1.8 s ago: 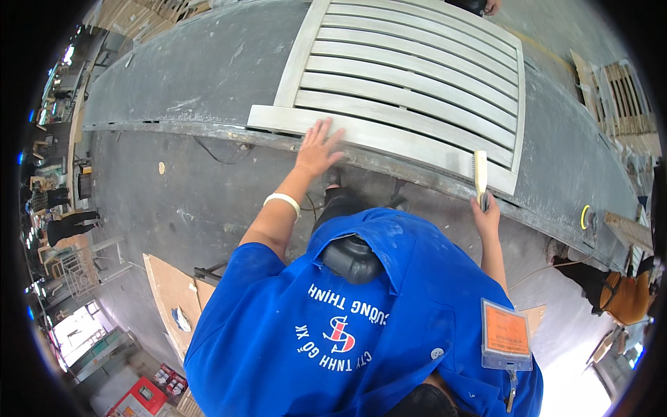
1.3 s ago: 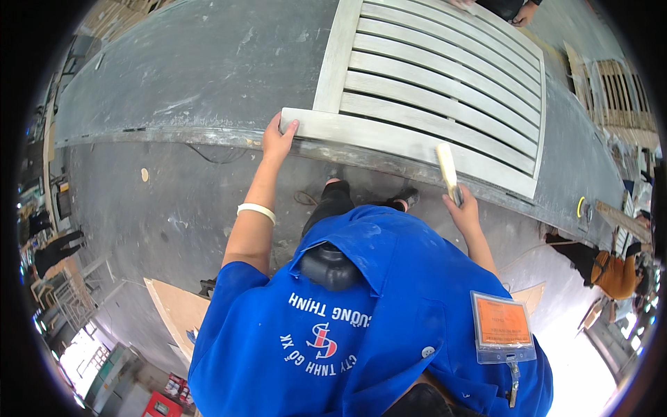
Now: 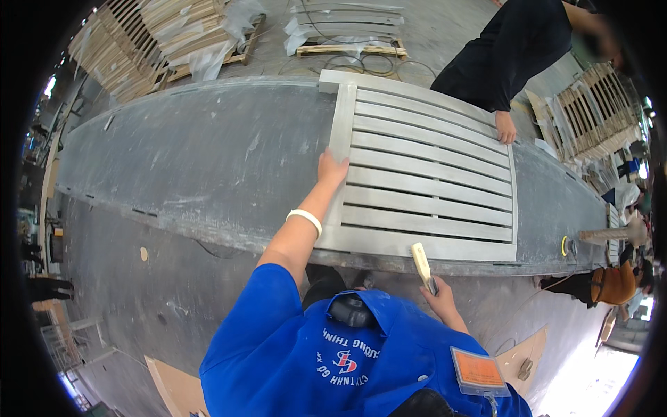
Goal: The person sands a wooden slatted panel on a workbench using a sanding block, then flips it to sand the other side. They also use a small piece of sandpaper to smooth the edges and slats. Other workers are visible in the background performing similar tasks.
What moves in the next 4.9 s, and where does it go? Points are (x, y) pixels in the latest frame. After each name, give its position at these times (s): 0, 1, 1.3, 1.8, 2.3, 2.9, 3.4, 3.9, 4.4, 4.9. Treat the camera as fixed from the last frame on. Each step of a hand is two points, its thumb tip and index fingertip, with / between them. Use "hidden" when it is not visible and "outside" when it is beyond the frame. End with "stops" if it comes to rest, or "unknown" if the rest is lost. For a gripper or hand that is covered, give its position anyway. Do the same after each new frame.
cream wooden hand brush: (423, 267) (393, 212) (396, 220) (423, 263) outside outside outside stops
small folded gray sandpaper: hidden hidden hidden hidden hidden (304, 215) (317, 236) (423, 311) (408, 199) (422, 200)
left hand: (347, 159)/(325, 147) (321, 91)/(325, 71) (318, 127)/(312, 112) (298, 236)/(300, 214) (296, 217)/(303, 195) (301, 225)/(308, 204) (317, 244)/(322, 229) (418, 319)/(417, 314) (404, 199)/(408, 195) (416, 198)/(422, 200)
right hand: (422, 289)/(427, 279) (395, 268)/(404, 259) (391, 272)/(398, 266) (397, 279)/(408, 271) (406, 404)/(404, 405) outside outside (402, 316)/(436, 307) (350, 314)/(362, 310) (327, 323)/(336, 317)

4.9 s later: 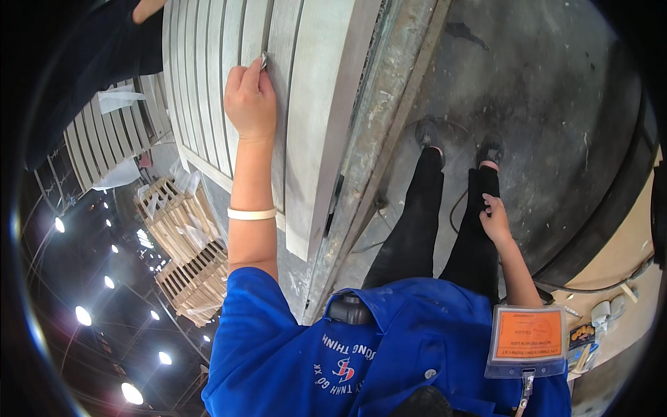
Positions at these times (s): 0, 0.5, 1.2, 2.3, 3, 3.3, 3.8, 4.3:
small folded gray sandpaper: (264, 62) (261, 74) (261, 48) (267, 32) (269, 21) outside outside (239, 63)
left hand: (260, 74)/(261, 64) (259, 86)/(260, 76) (259, 56)/(259, 46) (258, 61)/(262, 41) (260, 40)/(267, 20) outside outside (231, 81)/(229, 69)
right hand: (483, 214)/(485, 195) (493, 217)/(494, 199) (493, 226)/(494, 211) (497, 221)/(496, 206) (496, 222)/(496, 208) (496, 222)/(496, 208) (495, 221)/(495, 206) (500, 60)/(504, 45)

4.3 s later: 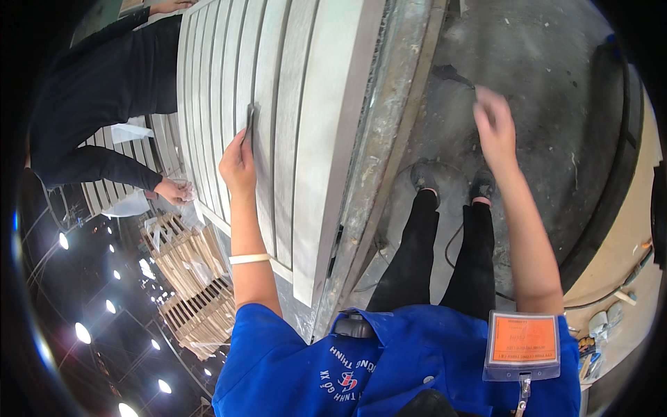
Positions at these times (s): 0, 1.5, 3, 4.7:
small folded gray sandpaper: (250, 123) (253, 91) (262, 13) (252, 250)
left hand: (243, 140)/(241, 129) (252, 93)/(247, 89) (259, 18)/(258, 14) (252, 256)/(249, 248)
right hand: (476, 110)/(480, 95) outside outside unknown

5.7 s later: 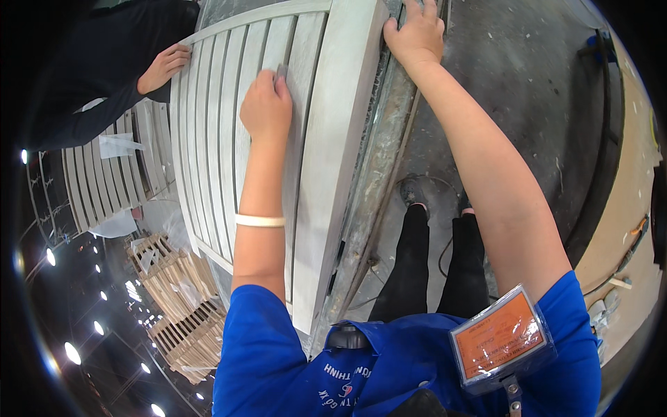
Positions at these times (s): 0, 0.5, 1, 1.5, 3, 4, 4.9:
small folded gray sandpaper: (280, 76) (285, 28) (280, 34) (280, 28) (349, 196) (462, 359) (480, 313)
left hand: (279, 79)/(272, 79) (285, 37)/(278, 37) (281, 41)/(270, 34) (281, 35)/(270, 39) (349, 177)/(337, 162) (438, 372)/(455, 343) (433, 321)/(445, 315)
right hand: (394, 20)/(411, 1) (394, 13)/(406, 1) (393, 11)/(403, 2) (392, 13)/(402, 2) (363, 226)/(362, 172) (476, 367)/(465, 337) (478, 335)/(468, 289)

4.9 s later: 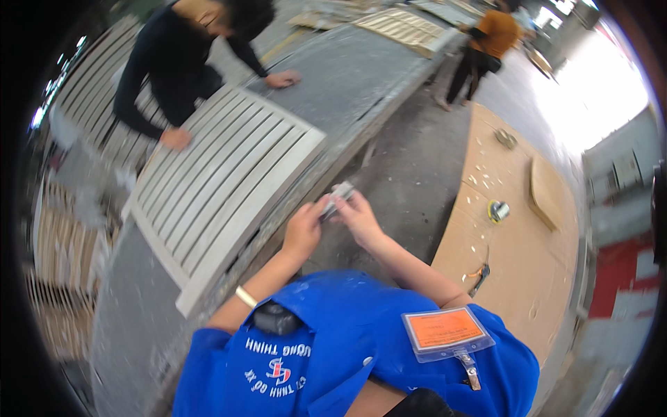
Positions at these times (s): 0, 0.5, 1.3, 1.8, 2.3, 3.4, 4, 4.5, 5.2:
small folded gray sandpaper: (337, 200) (301, 201) (234, 198) (250, 180) (249, 193) (258, 209) (277, 189) (276, 175) (289, 173)
left hand: (317, 218)/(325, 196) (300, 223)/(295, 210) (241, 203)/(248, 201) (248, 191)/(248, 194) (242, 194)/(240, 194) (261, 207)/(259, 209) (280, 189)/(277, 187) (274, 181)/(272, 178) (287, 182)/(289, 174)
right hand: (336, 196)/(333, 192) (297, 192)/(296, 188) (228, 190)/(226, 196) (241, 178)/(241, 185) (257, 193)/(256, 198) (266, 202)/(264, 203) (285, 192)/(282, 188) (284, 174)/(281, 175) (298, 171)/(296, 170)

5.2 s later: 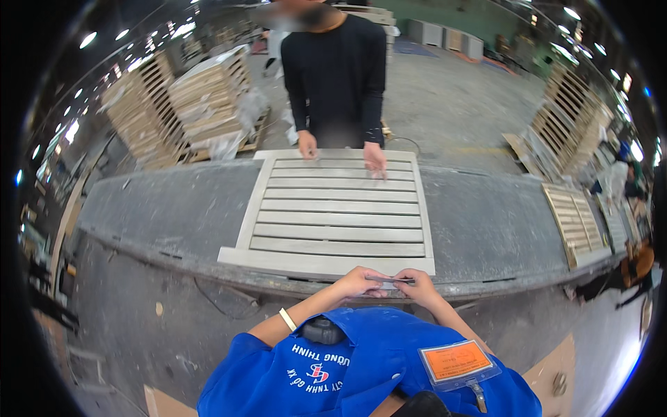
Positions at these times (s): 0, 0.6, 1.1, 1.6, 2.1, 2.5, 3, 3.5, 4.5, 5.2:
small folded gray sandpaper: (389, 280) (361, 292) (368, 291) (370, 285) (355, 228) (355, 212) (352, 213) (352, 214) (350, 214) (361, 212)
left hand: (380, 284)/(389, 280) (356, 290)/(364, 286) (363, 291)/(365, 288) (363, 282)/(364, 280) (308, 249)/(298, 238) (273, 246)/(261, 241) stops
right hand: (396, 286)/(395, 283) (371, 296)/(371, 288) (375, 292)/(373, 289) (374, 289)/(374, 283) (355, 235)/(353, 232) (362, 213)/(358, 211) (360, 216)/(357, 213) (358, 216)/(356, 214) (353, 212)/(352, 211) (365, 212)/(366, 210)

